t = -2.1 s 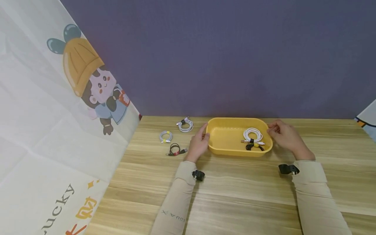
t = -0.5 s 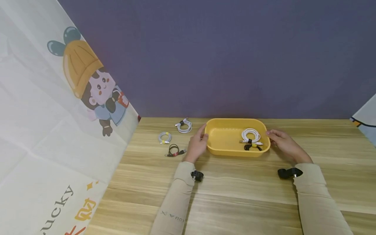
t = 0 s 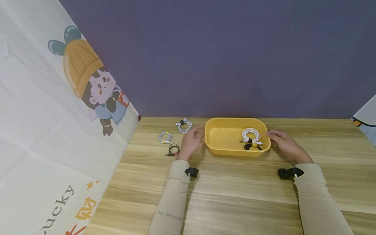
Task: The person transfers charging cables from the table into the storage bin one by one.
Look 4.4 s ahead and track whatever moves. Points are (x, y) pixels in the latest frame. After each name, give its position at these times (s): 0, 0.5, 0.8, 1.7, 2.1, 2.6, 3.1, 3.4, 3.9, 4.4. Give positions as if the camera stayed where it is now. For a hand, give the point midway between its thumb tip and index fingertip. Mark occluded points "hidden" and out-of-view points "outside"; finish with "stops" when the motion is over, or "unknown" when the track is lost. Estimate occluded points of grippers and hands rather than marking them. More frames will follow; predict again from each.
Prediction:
black coiled cable with red tie: (173, 150) (173, 150) (173, 150) (175, 150) (175, 151) (175, 151) (179, 147) (182, 145) (184, 139) (186, 136)
left hand: (204, 128) (182, 133) (175, 142) (171, 150) (172, 151) (170, 151) (176, 146) (179, 143) (181, 137) (183, 133)

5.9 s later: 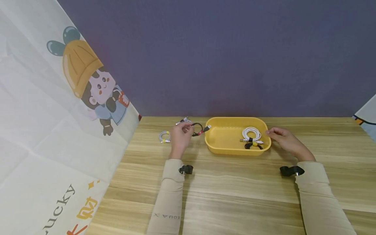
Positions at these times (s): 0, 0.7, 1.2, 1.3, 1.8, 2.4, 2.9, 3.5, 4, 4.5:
black coiled cable with red tie: (198, 129) (204, 129) (209, 131) (210, 131) (212, 133) (214, 136) (215, 139) (216, 142) stops
left hand: (195, 125) (201, 126) (206, 127) (207, 127) (210, 127) (214, 130) (217, 133) (218, 136) stops

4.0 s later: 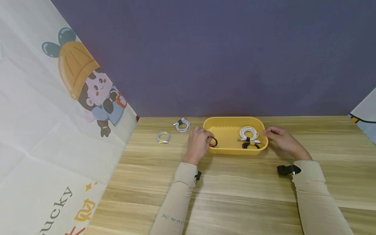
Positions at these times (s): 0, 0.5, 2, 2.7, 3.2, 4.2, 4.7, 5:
left hand: (215, 138) (215, 139) (213, 141) (215, 139) (214, 138) (199, 128) (191, 130) (191, 132)

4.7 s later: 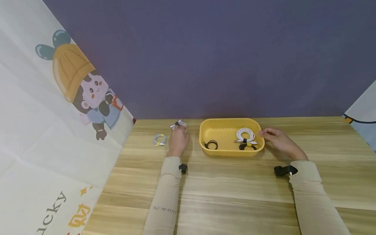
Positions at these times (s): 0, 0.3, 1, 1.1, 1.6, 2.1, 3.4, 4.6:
white coiled cable with black tie: (179, 126) (179, 126) (183, 129) (183, 130) (186, 133) (187, 134) (187, 132) (189, 125)
left hand: (188, 132) (188, 134) (188, 138) (189, 138) (188, 142) (188, 143) (189, 138) (190, 132)

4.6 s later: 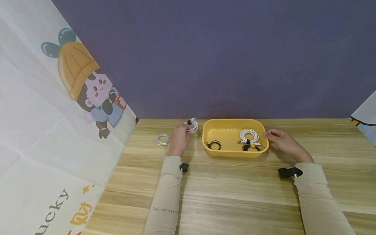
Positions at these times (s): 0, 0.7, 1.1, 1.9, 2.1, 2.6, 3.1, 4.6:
white coiled cable with black tie: (192, 125) (193, 123) (194, 122) (200, 120) (202, 120) (205, 121) (207, 121) (215, 126)
left hand: (193, 132) (194, 129) (195, 128) (201, 127) (203, 127) (206, 128) (208, 129) (215, 133)

